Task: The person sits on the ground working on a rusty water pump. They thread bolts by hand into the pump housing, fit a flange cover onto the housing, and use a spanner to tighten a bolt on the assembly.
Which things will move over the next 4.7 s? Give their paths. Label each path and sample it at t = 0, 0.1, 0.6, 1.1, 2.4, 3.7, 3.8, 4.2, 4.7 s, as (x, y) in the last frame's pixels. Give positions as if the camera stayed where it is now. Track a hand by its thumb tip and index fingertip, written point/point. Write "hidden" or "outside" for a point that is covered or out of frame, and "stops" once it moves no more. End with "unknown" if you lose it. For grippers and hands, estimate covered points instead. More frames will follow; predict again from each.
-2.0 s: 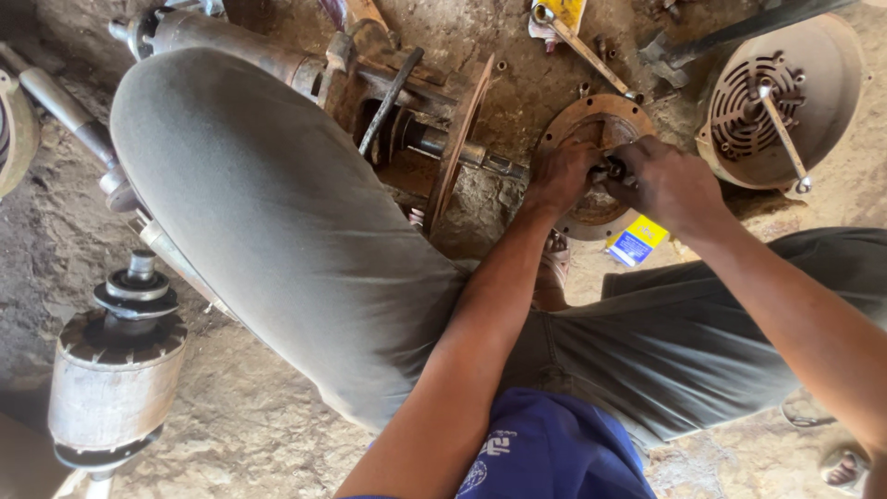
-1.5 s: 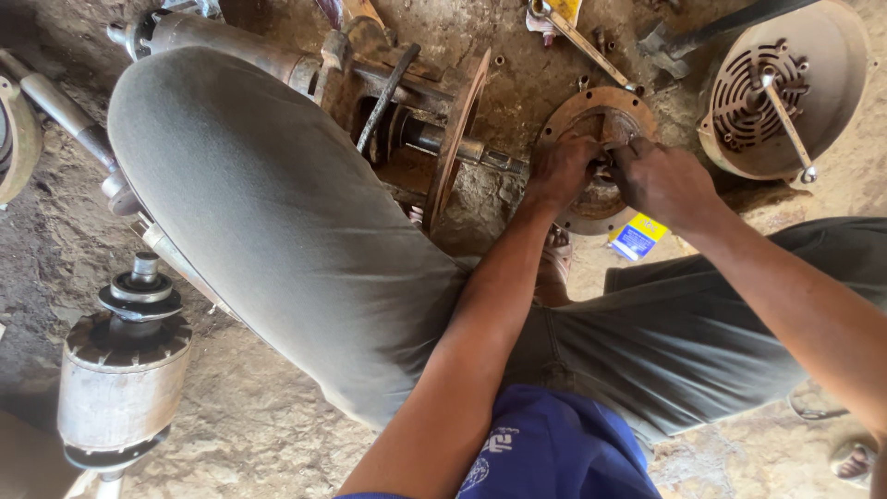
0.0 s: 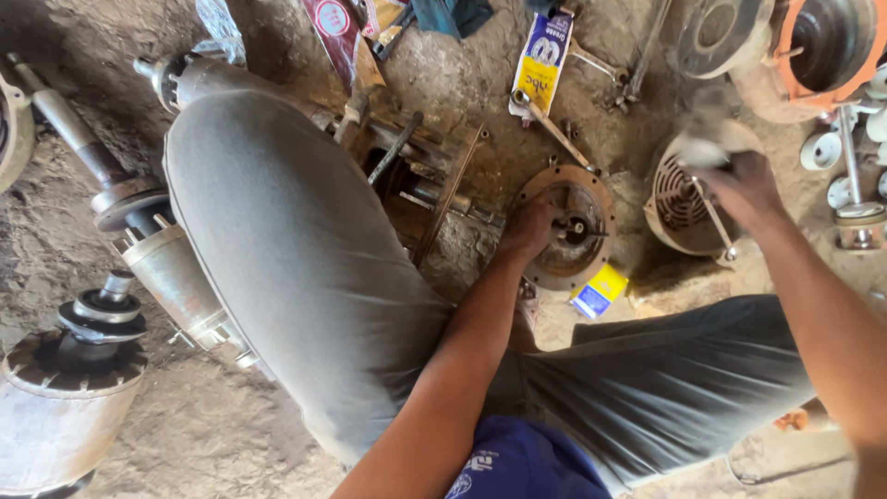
hammer with dark handle: (712, 146) (733, 180) (633, 239) (609, 243) (610, 239) (655, 188) (649, 188) (642, 192) (617, 199)
threaded bolt with nut: (578, 227) (578, 228) (573, 229) (558, 234) hidden (567, 232) (568, 233) (571, 233) (576, 229)
right hand: (669, 156)/(689, 154) (678, 173)/(691, 155) (608, 252)/(619, 243) (593, 252)/(601, 243) (591, 256)/(602, 251) (609, 171)/(620, 162) (600, 171)/(613, 157) (604, 174)/(617, 161) (583, 229)/(584, 202)

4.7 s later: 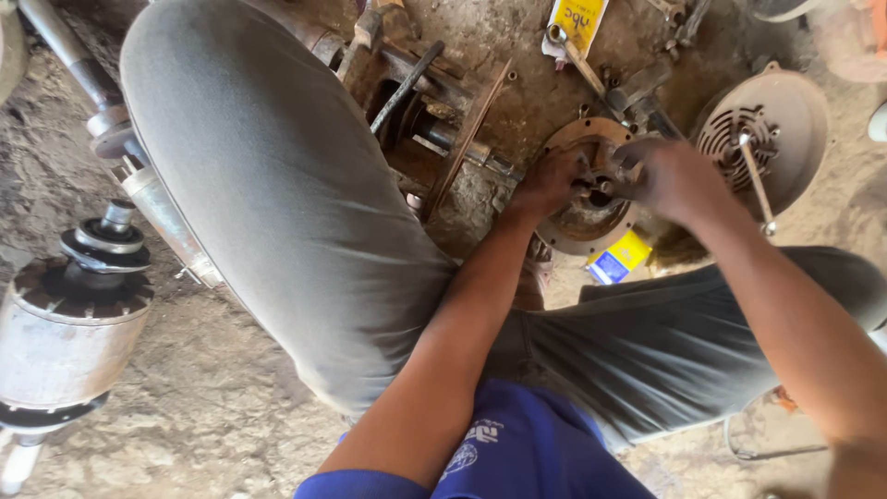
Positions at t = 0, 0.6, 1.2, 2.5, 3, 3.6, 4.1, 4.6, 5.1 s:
right hand: (614, 184)/(619, 154) (612, 187)/(610, 177) (596, 200)/(605, 179) (610, 223)/(606, 197) (583, 199)/(607, 184) (581, 200)/(604, 183) (593, 210)/(601, 178) (586, 201)/(607, 183) (582, 200)/(605, 189)

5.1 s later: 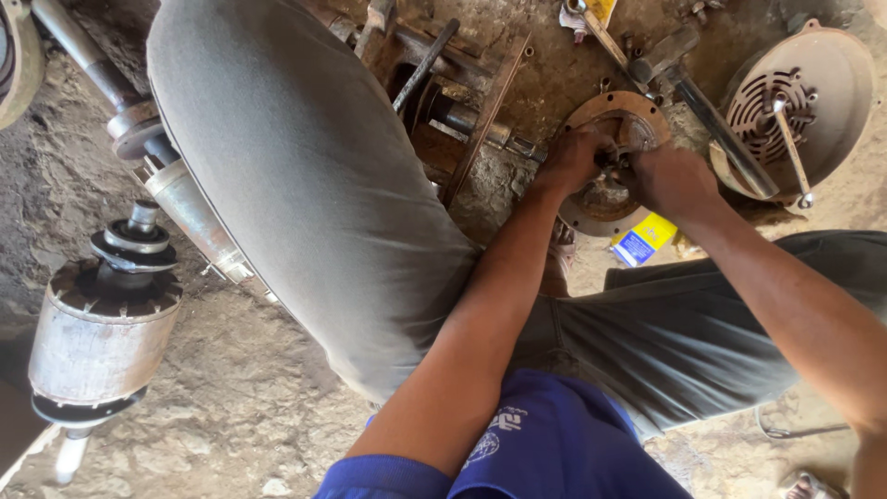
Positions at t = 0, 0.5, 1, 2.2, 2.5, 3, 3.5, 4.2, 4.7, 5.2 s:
left hand: (603, 163)/(617, 149) (605, 166)/(613, 149) (622, 174)/(626, 138) (609, 171)/(623, 139) (609, 167)/(616, 138) (622, 175)/(632, 149) (615, 177)/(616, 153) (612, 171)/(618, 152) (618, 173)/(620, 154) (621, 171)/(620, 154)
right hand: (608, 177)/(632, 164) (598, 175)/(634, 159) (637, 143)/(643, 116) outside outside (626, 139)/(631, 113) (609, 170)/(608, 138) (601, 169)/(628, 156) (629, 166)/(629, 159) (621, 159)/(613, 148)

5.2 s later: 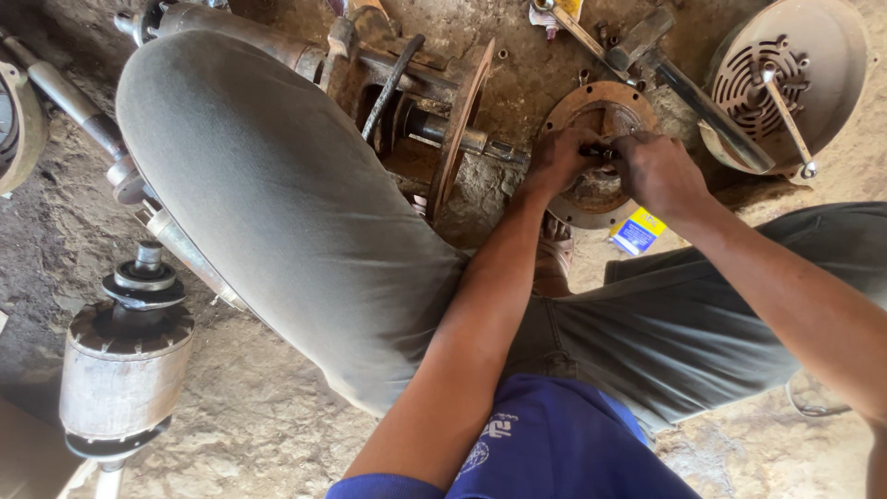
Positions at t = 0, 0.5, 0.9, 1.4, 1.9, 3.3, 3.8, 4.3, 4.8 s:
right hand: (608, 150)/(599, 139) (607, 156)/(612, 151) (617, 136)/(605, 123) (615, 152)/(612, 141) (603, 158)/(601, 142) (595, 153)/(623, 161) (610, 186)/(625, 166) (592, 177)/(619, 158) (594, 174)/(623, 163)

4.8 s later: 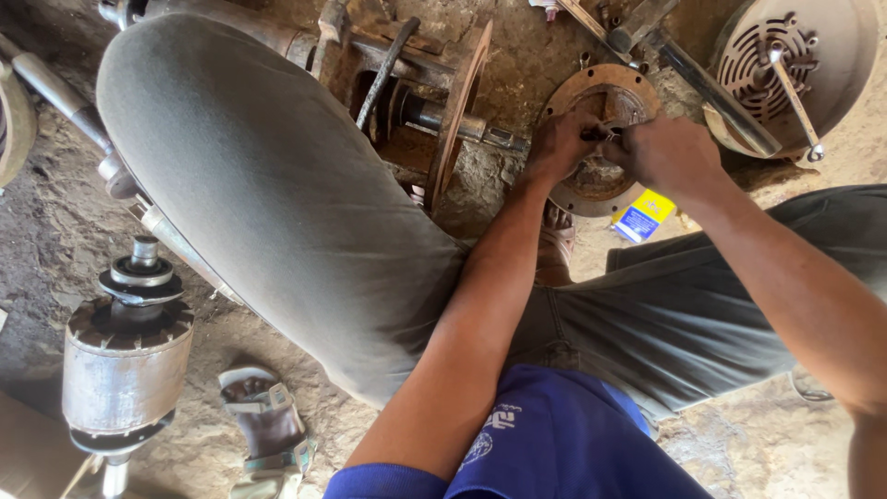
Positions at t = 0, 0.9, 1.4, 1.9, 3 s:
threaded bolt with nut: (613, 134) (611, 135) (599, 135) (588, 135) (590, 135)
left hand: (607, 145)/(607, 129) (607, 145)/(606, 130) (599, 141)/(602, 123) (588, 138)/(592, 125) (588, 144)/(597, 119)
right hand: (596, 158)/(626, 146) (601, 148)/(623, 129) (602, 140)/(622, 139) (584, 144)/(613, 130) (574, 145)/(605, 115)

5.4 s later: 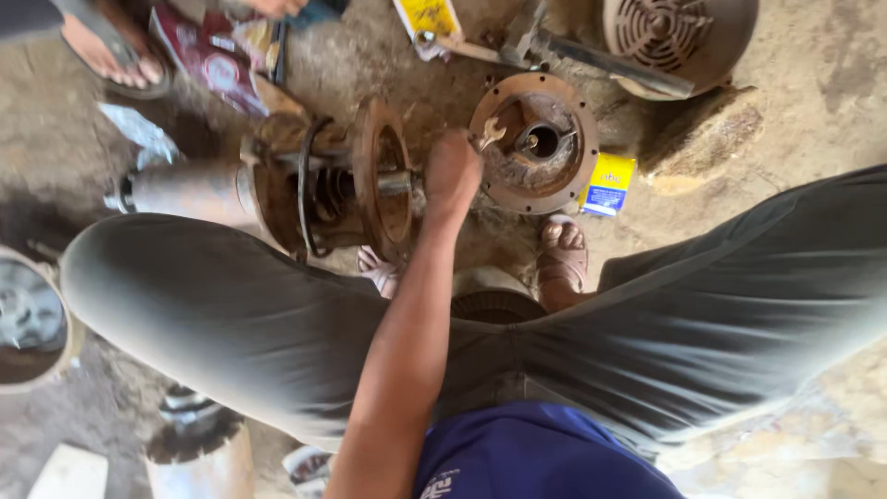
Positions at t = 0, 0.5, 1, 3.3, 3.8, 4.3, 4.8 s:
long ring spanner: (478, 51) (478, 51) (478, 51) hidden (567, 12) outside (597, 59)
short open-ended spanner: (480, 144) (503, 178) (509, 181) (511, 169) (517, 158) (515, 161) (515, 151)
left hand: (482, 135)/(477, 137) (505, 181)/(496, 180) (514, 180)/(509, 174) (525, 155)/(522, 155) (528, 146)/(531, 142) (523, 146)/(521, 149) (522, 141)/(525, 141)

